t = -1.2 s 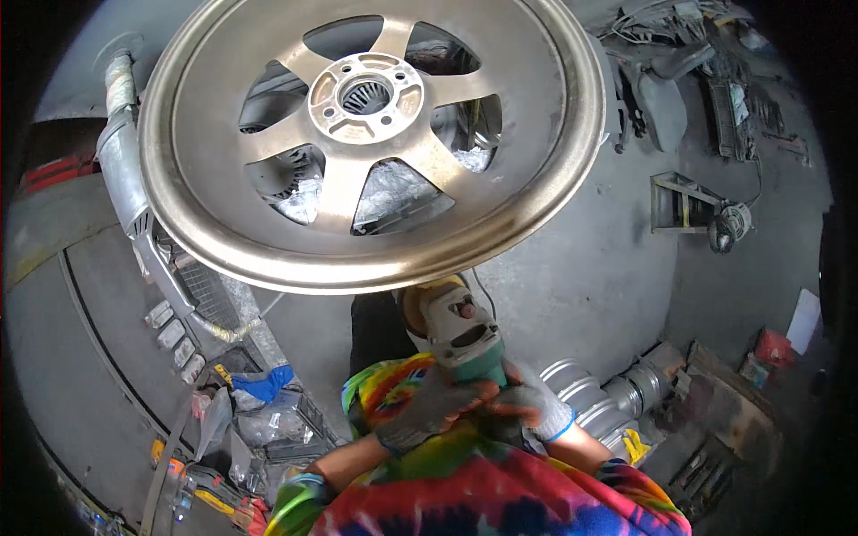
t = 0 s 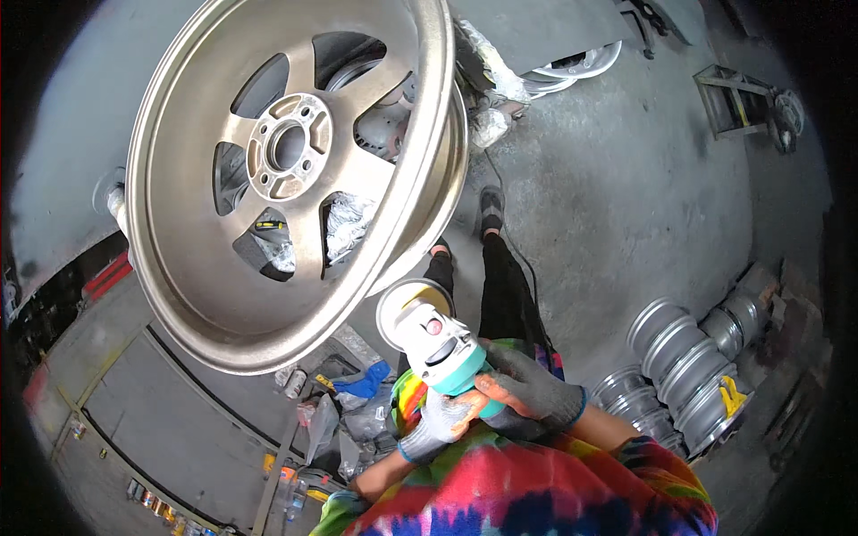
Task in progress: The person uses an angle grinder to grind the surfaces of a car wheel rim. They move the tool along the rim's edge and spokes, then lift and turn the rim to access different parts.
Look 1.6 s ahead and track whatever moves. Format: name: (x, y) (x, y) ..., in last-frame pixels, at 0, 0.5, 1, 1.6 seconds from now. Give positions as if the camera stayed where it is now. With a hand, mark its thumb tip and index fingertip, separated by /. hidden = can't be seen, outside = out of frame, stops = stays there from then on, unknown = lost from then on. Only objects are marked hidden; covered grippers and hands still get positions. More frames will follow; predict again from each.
teal and silver angle grinder: (442, 352) (501, 361) (598, 397) (671, 399)
left hand: (435, 375)/(463, 376) (483, 410)/(508, 390) (553, 405)/(559, 375) (304, 278)/(311, 223)
right hand: (477, 379)/(460, 359) (513, 442)/(500, 378) (596, 467)/(576, 404) (647, 456)/(641, 406)

